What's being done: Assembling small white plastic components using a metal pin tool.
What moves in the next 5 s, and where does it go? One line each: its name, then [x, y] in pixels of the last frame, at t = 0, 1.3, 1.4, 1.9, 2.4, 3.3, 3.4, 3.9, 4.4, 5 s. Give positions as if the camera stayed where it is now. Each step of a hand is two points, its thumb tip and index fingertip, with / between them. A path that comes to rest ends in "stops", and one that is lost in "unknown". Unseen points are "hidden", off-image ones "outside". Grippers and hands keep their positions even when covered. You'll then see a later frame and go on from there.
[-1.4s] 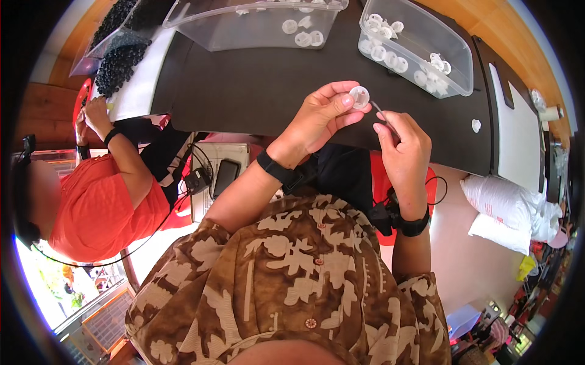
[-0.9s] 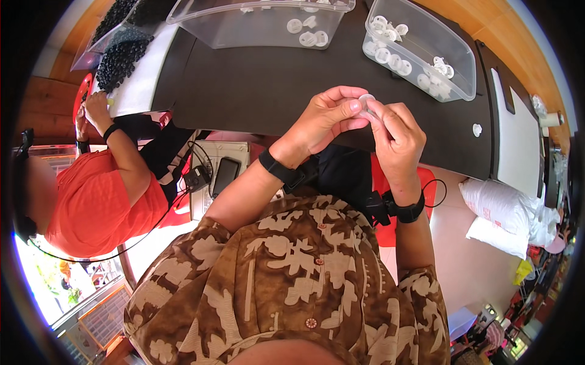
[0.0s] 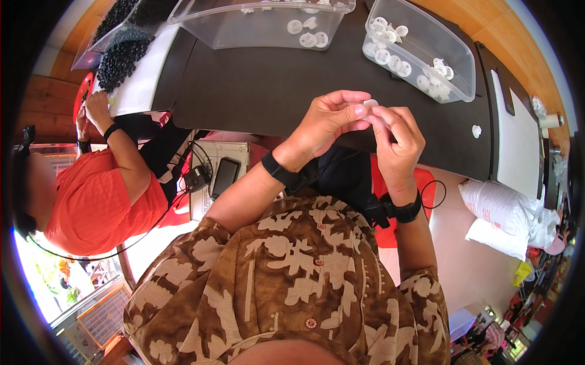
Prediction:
round white plastic component: [370, 106] [369, 108] [369, 107] [368, 107] [371, 118] [367, 102] stops
thin metal pin tool: [386, 127] [376, 150] [378, 151] [377, 149] [374, 148] [385, 118] [384, 120] [380, 122] [379, 119] [378, 115]
left hand: [359, 104]/[368, 97] [356, 101]/[367, 96] [356, 99]/[368, 95] [356, 100]/[368, 100] [362, 107]/[371, 109] [355, 98]/[367, 92] [356, 100]/[366, 94] [356, 101]/[366, 93] stops
right hand: [375, 117]/[375, 110] [387, 126]/[371, 113] [388, 127]/[372, 113] [385, 124]/[372, 112] [385, 128]/[380, 123] [390, 131]/[383, 128] [391, 130]/[384, 126] [382, 129]/[375, 121] [383, 127]/[375, 122] [383, 124]/[377, 118]

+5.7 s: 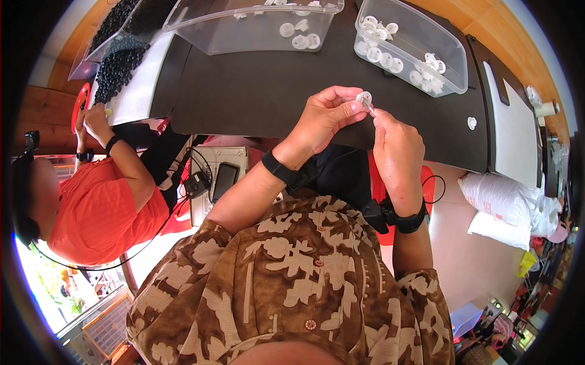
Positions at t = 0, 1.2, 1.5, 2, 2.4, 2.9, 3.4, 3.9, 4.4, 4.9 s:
thin metal pin tool: [372, 111] [394, 100] [383, 95] [389, 93] [390, 96] [373, 101] [372, 99] [370, 102] [372, 109] [382, 105]
left hand: [355, 101]/[361, 93] [345, 92]/[358, 92] [350, 97]/[362, 97] [359, 110]/[364, 94] [355, 101]/[360, 91] [355, 101]/[362, 92] [357, 103]/[363, 94] [358, 105]/[363, 96] [364, 115]/[368, 104] [360, 110]/[364, 99]
right hand: [380, 120]/[377, 115] [391, 112]/[388, 98] [373, 105]/[370, 100] [374, 103]/[368, 105] [392, 106]/[382, 103] [397, 122]/[380, 101] [396, 118]/[381, 102] [395, 121]/[380, 104] [400, 121]/[382, 108] [410, 125]/[393, 108]

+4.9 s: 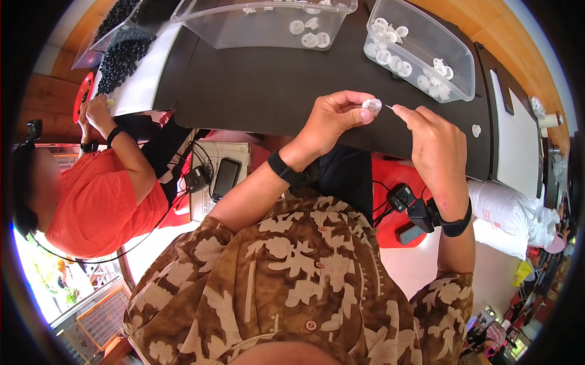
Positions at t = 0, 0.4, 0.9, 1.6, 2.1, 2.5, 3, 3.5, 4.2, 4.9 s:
thin metal pin tool: [389, 108] [382, 106] [378, 110] [385, 106] [375, 109] [375, 108] [375, 107] [382, 109] [373, 105] [379, 106]
right hand: [416, 129]/[400, 111] [405, 127]/[391, 110] [401, 128]/[391, 111] [408, 130]/[393, 109] [396, 131]/[382, 112] [394, 130]/[381, 110] [395, 132]/[382, 110] [403, 133]/[390, 113] [394, 129]/[382, 108] [401, 135]/[388, 111]

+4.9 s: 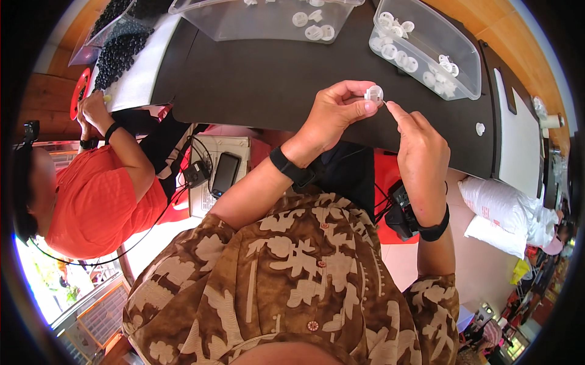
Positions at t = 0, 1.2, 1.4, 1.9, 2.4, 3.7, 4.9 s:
round white plastic component: [374, 95] [375, 98] [374, 97] [375, 97] [375, 97] [374, 96] [416, 105]
thin metal pin tool: [385, 102] [383, 108] [382, 102] [381, 102] [382, 104] [381, 101] [447, 103]
left hand: [371, 103]/[373, 88] [375, 109]/[376, 92] [374, 106]/[374, 90] [374, 106]/[376, 91] [373, 106]/[374, 90] [373, 105]/[374, 90] [404, 113]/[413, 96]
right hand: [407, 132]/[394, 107] [404, 129]/[393, 109] [404, 128]/[389, 105] [400, 127]/[391, 104] [401, 129]/[391, 107] [397, 126]/[390, 102] [431, 105]/[426, 100]

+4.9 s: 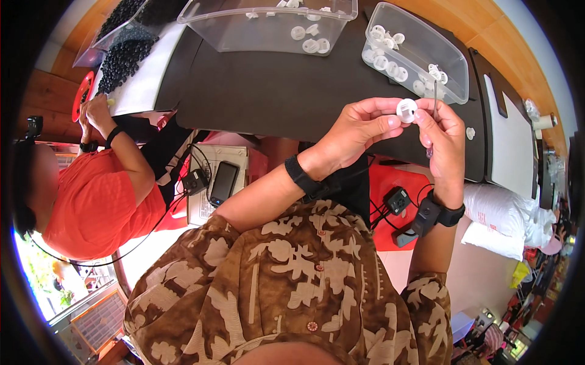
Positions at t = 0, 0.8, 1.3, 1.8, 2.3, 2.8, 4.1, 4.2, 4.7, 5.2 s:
round white plastic component: [407, 110] [416, 112] [404, 108] [382, 101] [377, 99] [380, 102] [383, 108] stops
thin metal pin tool: [435, 108] [443, 100] [432, 98] [411, 101] [391, 121] [401, 113] [395, 111] [395, 110] [393, 110] [390, 112]
left hand: [396, 118]/[404, 102] [405, 117]/[413, 102] [398, 116]/[402, 99] [376, 106]/[381, 92] [369, 99]/[376, 90] [372, 102]/[378, 94] [377, 106]/[383, 101] stops
right hand: [420, 110]/[416, 105] [427, 108]/[422, 104] [414, 103]/[414, 95] [415, 111]/[405, 110] [392, 125]/[382, 125] [410, 126]/[403, 107] [414, 119]/[403, 110] [414, 117]/[403, 110] [415, 121]/[403, 111] [414, 125]/[400, 111]

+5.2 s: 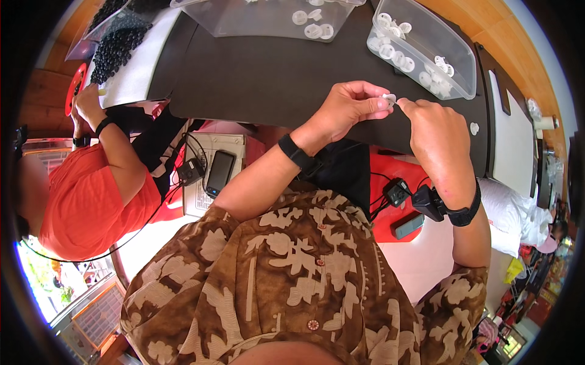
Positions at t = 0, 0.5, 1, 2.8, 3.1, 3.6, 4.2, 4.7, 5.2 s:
thin metal pin tool: [396, 103] [395, 105] [401, 104] [452, 48] [398, 73] [400, 79] [396, 76] [404, 85] [399, 90]
round white plastic component: hidden hidden hidden [434, 62] [377, 86] [377, 88] [378, 89] [374, 82] [373, 81]
left hand: [382, 100]/[387, 94] [382, 105]/[386, 99] [375, 95]/[380, 90] [369, 97]/[373, 76] [373, 94]/[377, 77] [369, 91]/[374, 78] [367, 87]/[375, 75] [365, 84]/[373, 72] [365, 86]/[370, 73]
right hand: [421, 119]/[407, 103] [415, 123]/[416, 123] [419, 122]/[415, 109] [437, 65]/[434, 58] [383, 86]/[381, 84] [380, 86]/[376, 83] [385, 83]/[380, 81] [383, 86]/[386, 78] [376, 91]/[379, 83]

